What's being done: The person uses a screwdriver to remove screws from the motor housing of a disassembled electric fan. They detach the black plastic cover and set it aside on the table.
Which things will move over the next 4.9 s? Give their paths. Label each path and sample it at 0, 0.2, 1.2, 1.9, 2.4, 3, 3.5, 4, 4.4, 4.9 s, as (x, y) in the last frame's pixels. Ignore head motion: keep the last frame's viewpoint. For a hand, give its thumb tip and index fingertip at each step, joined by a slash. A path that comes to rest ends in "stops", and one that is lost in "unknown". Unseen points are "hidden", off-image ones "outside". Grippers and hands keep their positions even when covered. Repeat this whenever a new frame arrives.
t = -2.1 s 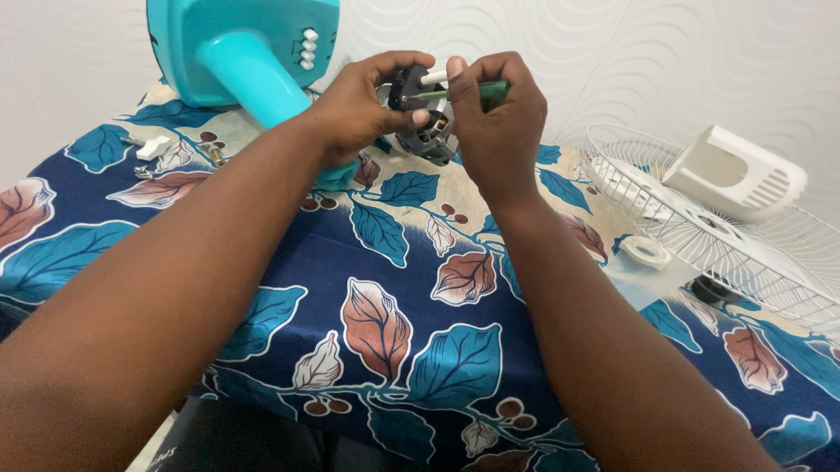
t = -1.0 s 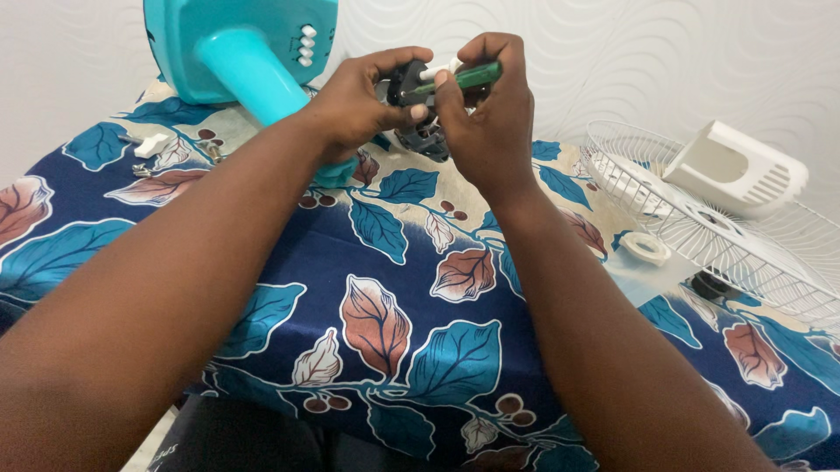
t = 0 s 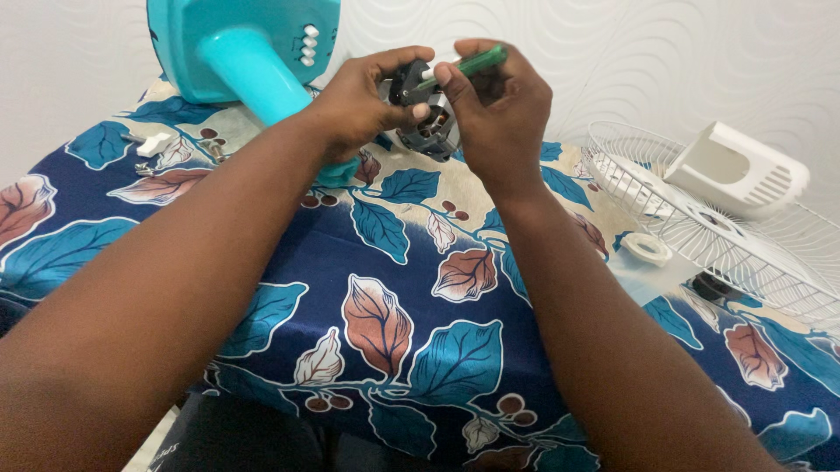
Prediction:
left hand: (427, 117)/(436, 59) (427, 116)/(435, 57) (426, 115)/(434, 53) (426, 114)/(428, 53) (431, 108)/(434, 47) (429, 107)/(433, 49) (427, 108)/(436, 51) (430, 107)/(438, 53) (431, 108)/(433, 56) (421, 110)/(412, 55)
right hand: (441, 69)/(456, 52) (447, 70)/(480, 22) (456, 62)/(476, 11) (456, 59)/(490, 28) (460, 52)/(508, 4) (452, 56)/(497, 20) (454, 56)/(497, 9) (458, 48)/(486, 7) (456, 56)/(491, 20) (468, 58)/(472, 66)

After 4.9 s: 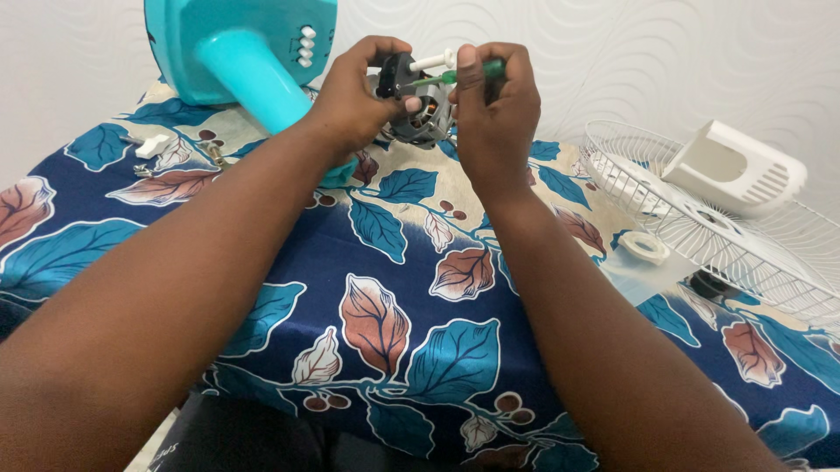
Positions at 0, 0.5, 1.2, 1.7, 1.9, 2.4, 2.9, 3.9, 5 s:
right hand: (465, 57)/(469, 65) (451, 71)/(486, 40) (453, 73)/(476, 39) (454, 67)/(472, 59) (455, 70)/(474, 43) (455, 65)/(468, 57) (453, 74)/(468, 38) (457, 63)/(468, 46) (464, 64)/(480, 51)

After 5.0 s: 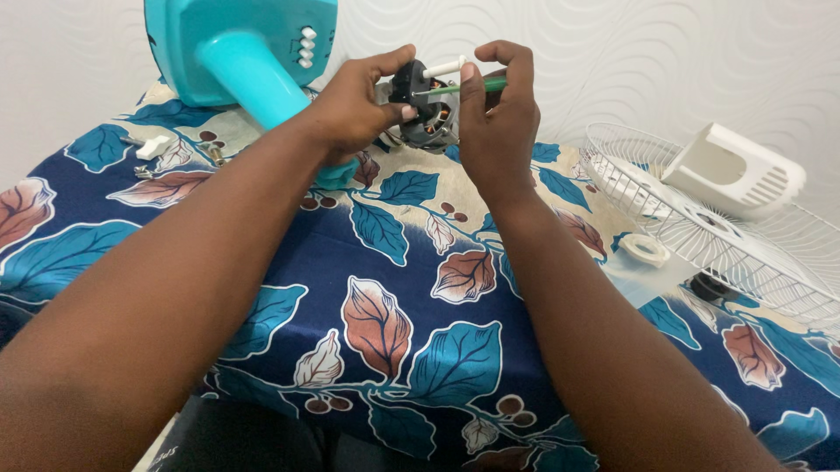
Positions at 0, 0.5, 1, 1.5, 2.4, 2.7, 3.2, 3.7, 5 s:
green-handled screwdriver: (470, 87) (476, 74) (475, 82) (466, 84) (429, 122) (426, 122) (469, 78) (487, 72) (490, 66)
fan motor with black gear cover: (423, 105) (422, 100) (416, 95) (411, 91) (409, 78) (408, 80) (412, 91) (418, 96) (428, 100)
left hand: (412, 112)/(413, 50) (414, 106)/(416, 42) (413, 94)/(412, 37) (411, 86)/(405, 34) (409, 75)/(398, 27) (405, 77)/(398, 29) (408, 78)/(398, 36) (415, 84)/(409, 44) (419, 95)/(422, 50)
right hand: (466, 66)/(482, 52) (463, 77)/(478, 43) (459, 81)/(479, 47) (444, 74)/(469, 53) (397, 106)/(397, 104) (393, 128)/(402, 111) (453, 70)/(434, 65) (478, 55)/(471, 60) (474, 63)/(517, 30)

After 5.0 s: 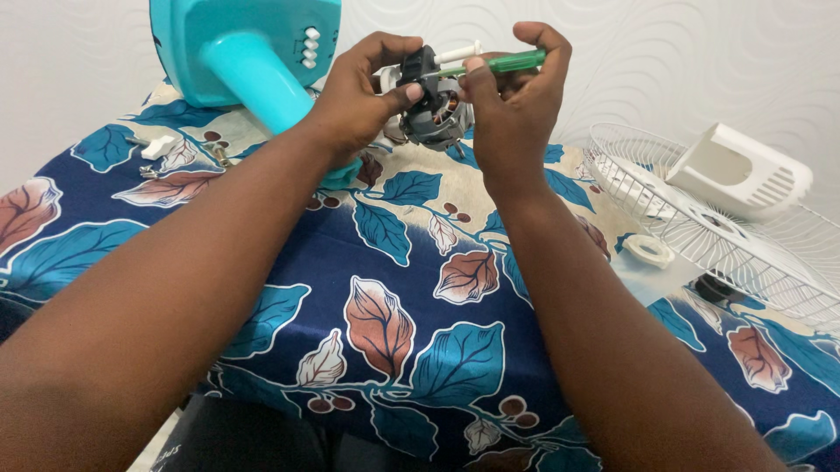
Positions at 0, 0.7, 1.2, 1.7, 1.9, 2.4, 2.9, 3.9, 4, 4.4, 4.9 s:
right hand: (475, 63)/(518, 29) (482, 54)/(527, 16) (491, 52)/(536, 12) (485, 56)/(528, 18) (482, 59)/(528, 17) (483, 57)/(522, 21) (484, 56)/(523, 22) (498, 46)/outside (501, 47)/(546, 3) (507, 60)/(532, 23) (512, 51)/(541, 13)

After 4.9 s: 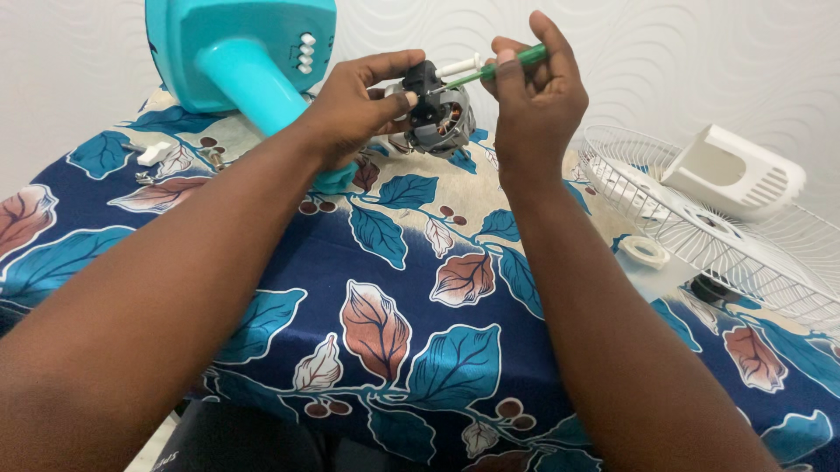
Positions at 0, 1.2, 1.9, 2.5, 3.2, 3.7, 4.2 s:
right hand: (506, 55)/(534, 17) (498, 56)/(535, 19) (477, 64)/(536, 15) (488, 62)/(539, 10) (495, 69)/(534, 14) (503, 70)/(540, 19) (495, 62)/(530, 13)

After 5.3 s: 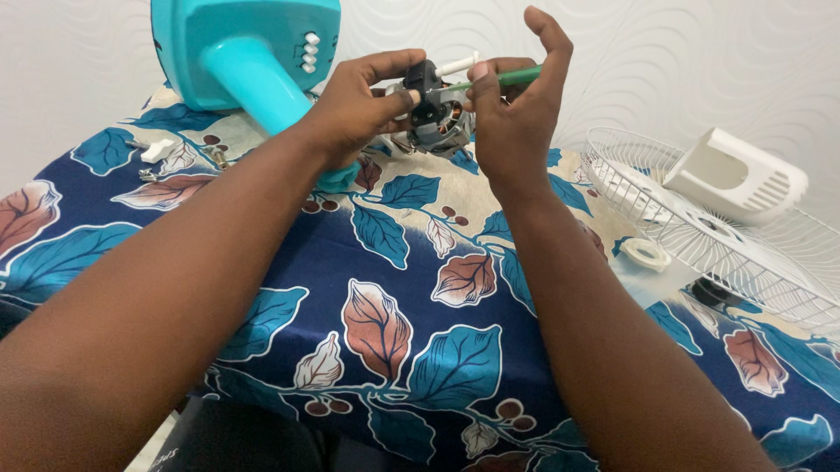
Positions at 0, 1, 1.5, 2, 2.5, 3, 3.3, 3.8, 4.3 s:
left hand: (415, 99)/(424, 59) (422, 100)/(430, 58) (423, 101)/(430, 58) (420, 102)/(429, 60) (423, 101)/(431, 59) (421, 104)/(430, 59) (417, 108)/(431, 62) (427, 118)/(432, 59) (423, 107)/(424, 60)
right hand: (480, 69)/(529, 24) (439, 88)/(448, 100) (435, 92)/(440, 100) (438, 95)/(439, 98) (440, 95)/(441, 95) (444, 89)/(444, 91) (447, 88)/(450, 88) (443, 90)/(448, 90) (441, 100)/(440, 93)

